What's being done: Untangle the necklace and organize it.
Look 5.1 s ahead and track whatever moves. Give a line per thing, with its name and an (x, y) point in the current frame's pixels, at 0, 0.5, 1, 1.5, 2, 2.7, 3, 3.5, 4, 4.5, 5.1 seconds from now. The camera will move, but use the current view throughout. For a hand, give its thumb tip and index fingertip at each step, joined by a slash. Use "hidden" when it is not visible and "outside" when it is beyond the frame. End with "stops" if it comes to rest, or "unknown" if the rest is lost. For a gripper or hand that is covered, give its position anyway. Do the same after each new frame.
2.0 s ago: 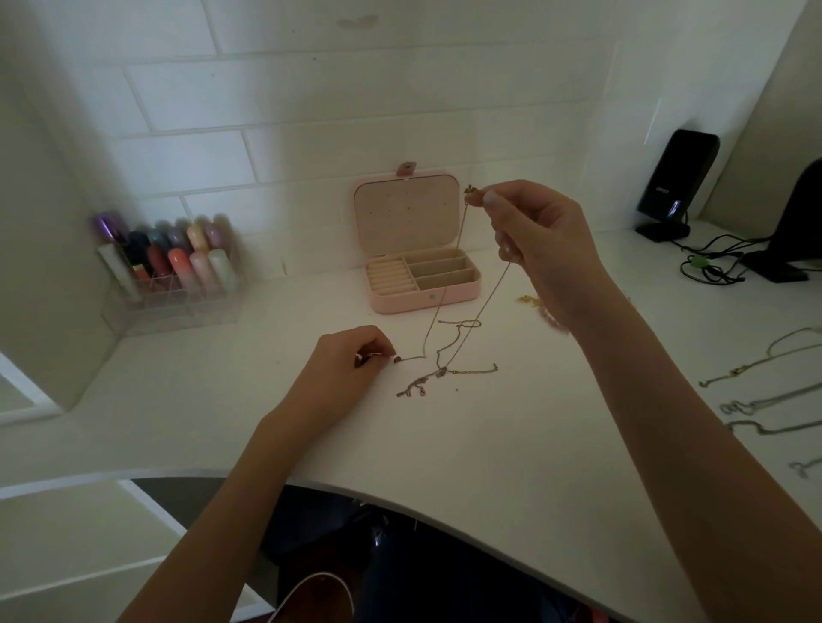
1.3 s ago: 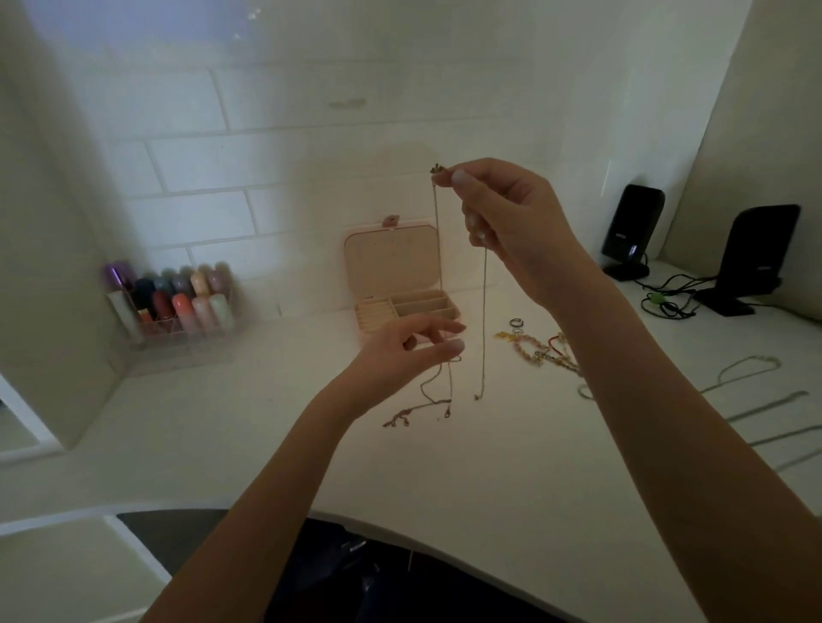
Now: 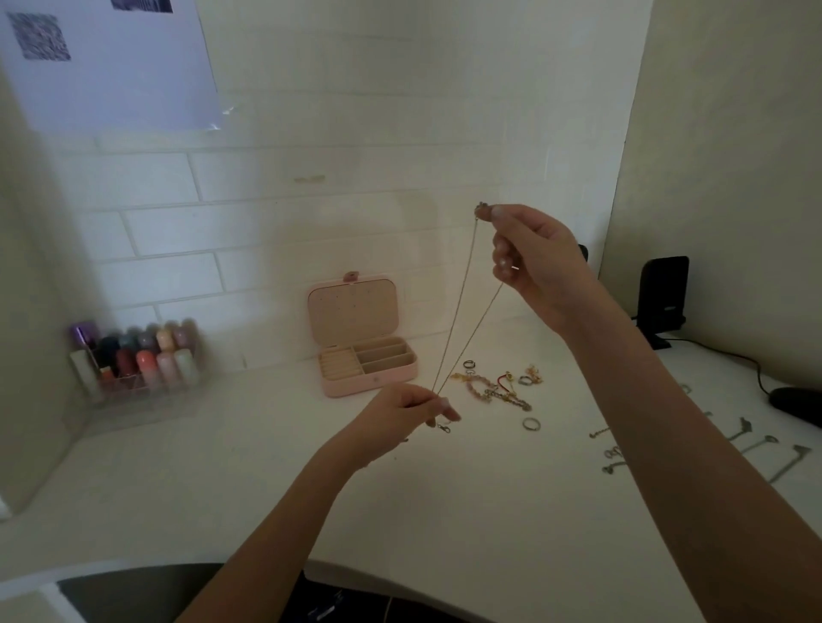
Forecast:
rose-gold chain necklace: (465, 289) (468, 345) (460, 441) (460, 477) (449, 491) (456, 486) (449, 491) (445, 491) (449, 487) (462, 474) (466, 470)
left hand: (447, 396)/(460, 416) (389, 427)/(396, 456) (375, 440)/(363, 479) (421, 456)/(420, 497) (422, 460)/(418, 497) (420, 457)/(426, 492) (413, 445)/(409, 479) (414, 436)/(408, 473) (403, 440)/(397, 501) (357, 467)/(397, 452) (422, 417)/(443, 436)
right hand: (490, 214)/(473, 213) (525, 294)/(510, 294) (510, 404)/(510, 412) (426, 426)/(417, 424) (414, 458)/(416, 475) (418, 431)/(424, 432) (405, 462)/(403, 473) (410, 464)/(412, 467) (433, 423)/(441, 432) (422, 428)/(422, 433) (432, 413)/(426, 415)

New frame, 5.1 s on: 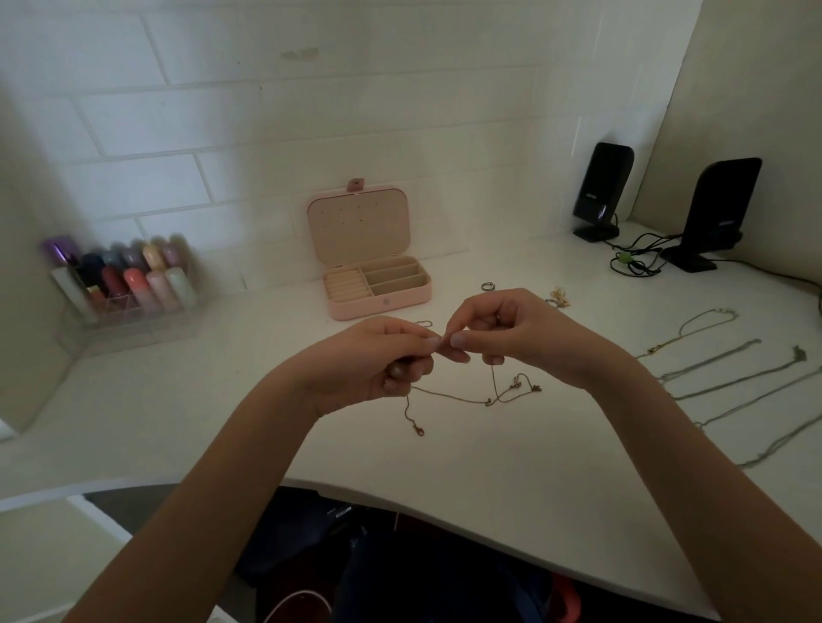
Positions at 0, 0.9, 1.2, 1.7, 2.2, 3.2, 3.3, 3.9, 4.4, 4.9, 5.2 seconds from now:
rose-gold chain necklace: (488, 399) (488, 398) (491, 396) (492, 394) (483, 393) (476, 403) (476, 404) (478, 403) (495, 397) (445, 399) (419, 406)
silver necklace with dark pendant: (421, 324) (421, 324) (421, 324) (421, 324) (421, 324) (387, 376) (383, 377) (370, 373) (373, 373) (371, 373) (363, 372)
left hand: (439, 342)/(462, 363) (414, 382)/(455, 367) (439, 391)/(459, 367) (451, 390)/(451, 379) (433, 374)/(449, 372) (333, 356)/(341, 371) (322, 352)/(330, 368) (309, 351)/(318, 362) (338, 362)/(341, 372) (336, 365)/(341, 364) (302, 347)/(305, 350)
right hand: (451, 338)/(443, 340) (448, 327)/(442, 334) (453, 329)/(445, 335) (459, 344)/(457, 349) (456, 344)/(456, 347) (460, 347)/(462, 355) (459, 348)/(463, 354) (498, 294)/(494, 299) (556, 247)/(552, 248) (441, 378)/(432, 376) (418, 380)/(420, 391)

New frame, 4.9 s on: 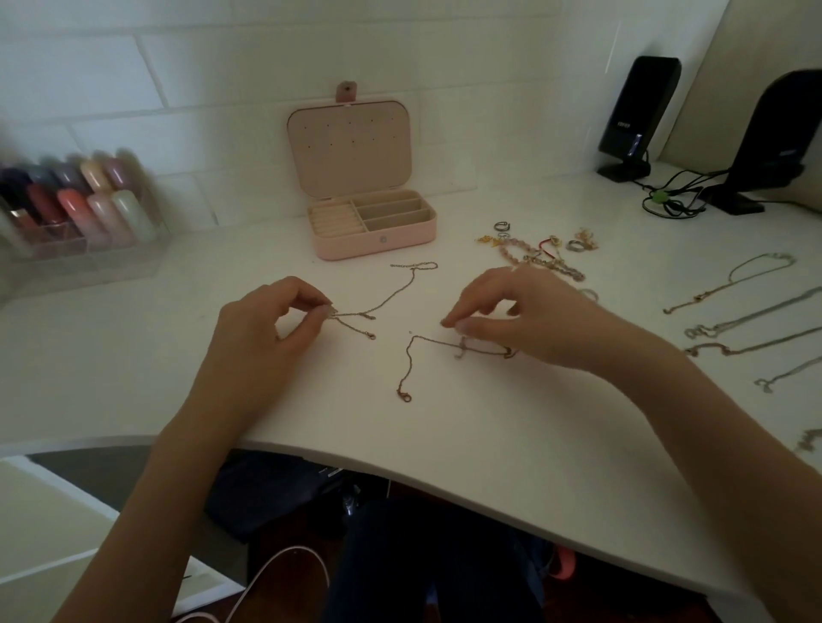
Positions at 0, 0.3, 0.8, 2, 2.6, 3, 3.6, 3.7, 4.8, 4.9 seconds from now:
rose-gold chain necklace: (460, 347) (425, 354) (431, 349) stops
silver necklace with dark pendant: (365, 312) (356, 313) (315, 316) (307, 317) (305, 289) (353, 308) (333, 316) (333, 320) (329, 328) (331, 327)
left hand: (322, 307)/(328, 306) (280, 285)/(282, 288) (287, 282)/(294, 287) (266, 215)/(266, 217) (286, 217)/(301, 226) (330, 291)/(332, 272) (335, 308)/(338, 291) (337, 309)/(337, 294) (327, 303)/(329, 292) (327, 300)/(330, 290)
right hand: (452, 324)/(440, 322) (423, 325)/(426, 340) (335, 324)/(356, 324) (386, 290)/(388, 288) (334, 306)/(315, 303) (375, 251)/(352, 215) (350, 272)/(335, 234) (342, 274)/(329, 239) (334, 292)/(324, 265) (337, 293)/(325, 267)

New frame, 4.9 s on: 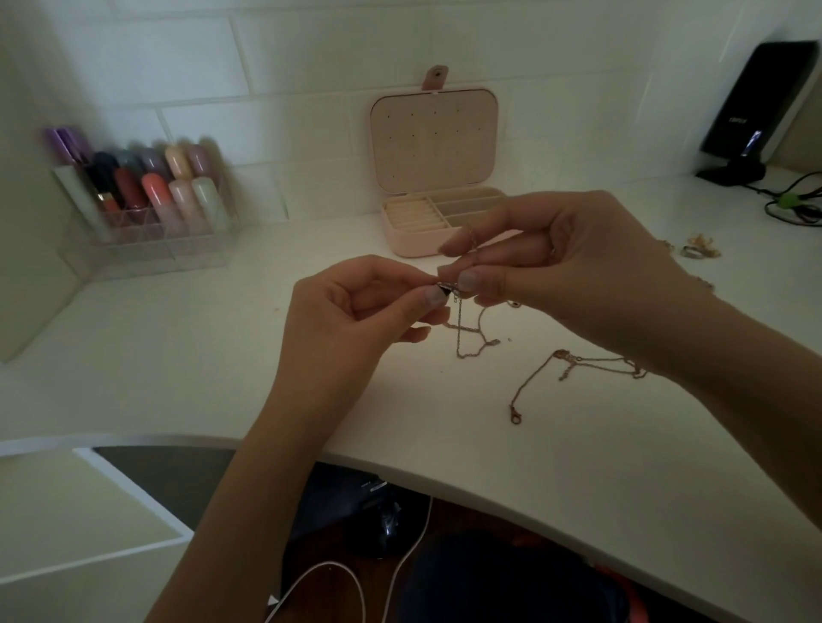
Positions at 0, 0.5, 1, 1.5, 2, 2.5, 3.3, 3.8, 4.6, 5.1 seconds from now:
silver necklace with dark pendant: (465, 321) (459, 326) (460, 331) (462, 330) (463, 327) (459, 324) (376, 338) (385, 328) (545, 107) (563, 70)
left hand: (441, 292)/(440, 281) (460, 299)/(425, 270) (456, 307)/(422, 279) (454, 303)/(434, 264) (450, 302)/(451, 301) (424, 265)/(431, 280) (300, 168)/(311, 167) (391, 70)/(398, 85) outside (565, 51)/(602, 111)
right hand: (454, 284)/(442, 252) (450, 289)/(449, 260) (445, 290)/(445, 264) (441, 287)/(447, 266) (449, 282)/(462, 263) (458, 282)/(436, 276) (479, 334)/(468, 311) (483, 277)/(494, 287) outside outside

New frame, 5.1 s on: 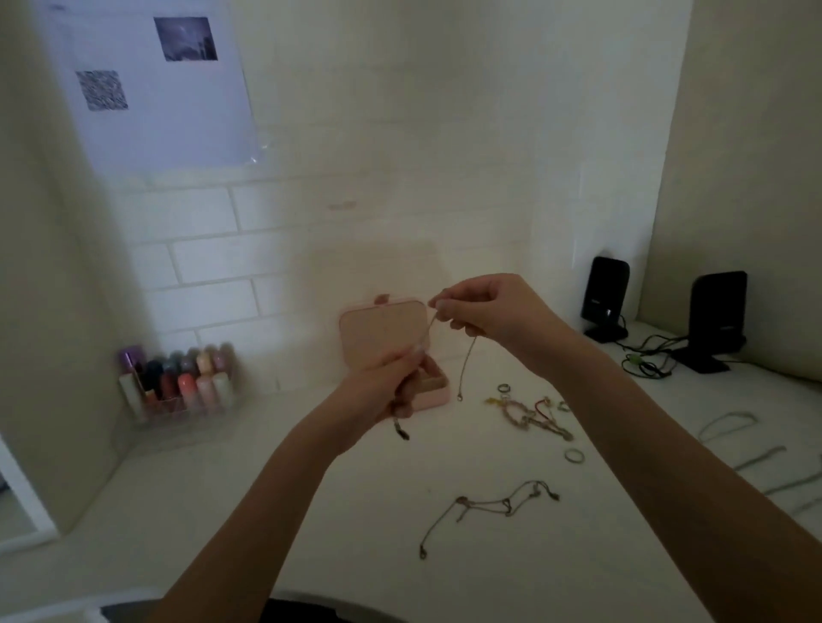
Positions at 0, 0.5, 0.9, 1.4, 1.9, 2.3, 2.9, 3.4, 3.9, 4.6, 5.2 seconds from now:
rose-gold chain necklace: (488, 505) (488, 505) (488, 505) (488, 505) (488, 505) (488, 505) (500, 509) (497, 487) (499, 497) (553, 453) (518, 534)
silver necklace with dark pendant: (421, 353) (560, 407) (652, 367) (654, 394) (655, 413) (659, 408) stops
left hand: (420, 346)/(438, 376) (559, 365)/(572, 391) (626, 359)/(640, 381) (635, 403)/(632, 407) (628, 423)/(622, 427) (524, 428)/(533, 424) (479, 510)/(471, 509) (440, 465)/(454, 465) (413, 462)/(426, 465) (573, 494)/(580, 496) (461, 524)/(449, 558)
right hand: (437, 306)/(431, 304) (577, 412)/(557, 380) (667, 373)/(661, 369) (686, 377)/(677, 373) (711, 392)/(682, 383) (572, 421)/(555, 404) (521, 487)/(527, 485) (557, 408)/(560, 413) (572, 486)/(561, 477) (557, 432)/(546, 411) (597, 546)/(582, 542)

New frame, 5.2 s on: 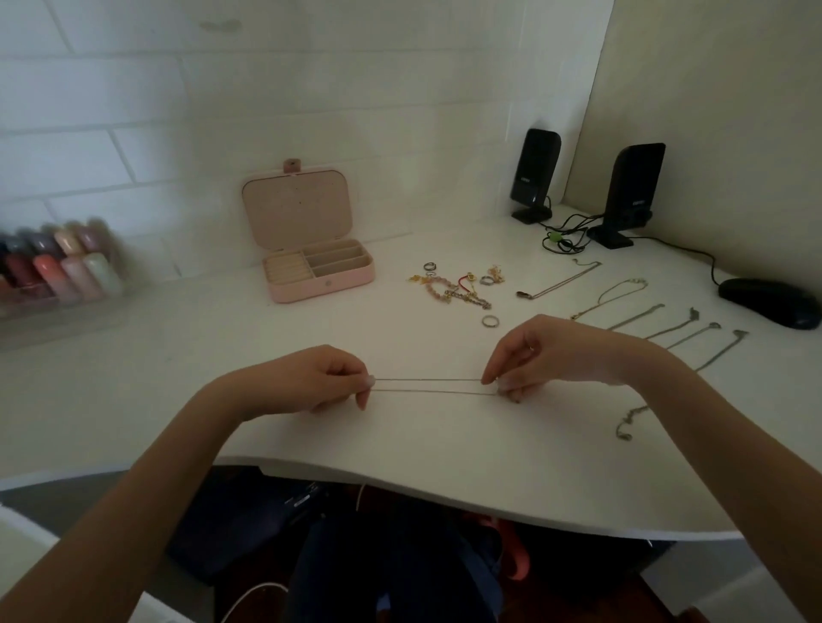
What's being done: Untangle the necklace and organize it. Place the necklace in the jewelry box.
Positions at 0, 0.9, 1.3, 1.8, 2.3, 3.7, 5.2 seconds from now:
rose-gold chain necklace: (432, 385) (427, 428) stops
pink beaded bracelet: (439, 289) (439, 289) (439, 289) (439, 289) (426, 295) (406, 309) (400, 304)
chunky silver chain bracelet: (471, 299) (471, 299) (471, 299) (471, 299) (460, 303) (453, 303) hidden
left hand: (377, 381)/(365, 410) (346, 429)/(354, 406) (418, 312)/(424, 294) (422, 302)/(434, 275) (428, 287)/(414, 303) (407, 286)/(408, 283) (396, 275)/(391, 261)
right hand: (499, 387)/(487, 386) (526, 413)/(524, 409) (464, 338)/(464, 315) (478, 274)/(455, 258) (478, 291)/(481, 290) (429, 277)/(434, 272) (441, 284)/(415, 273)

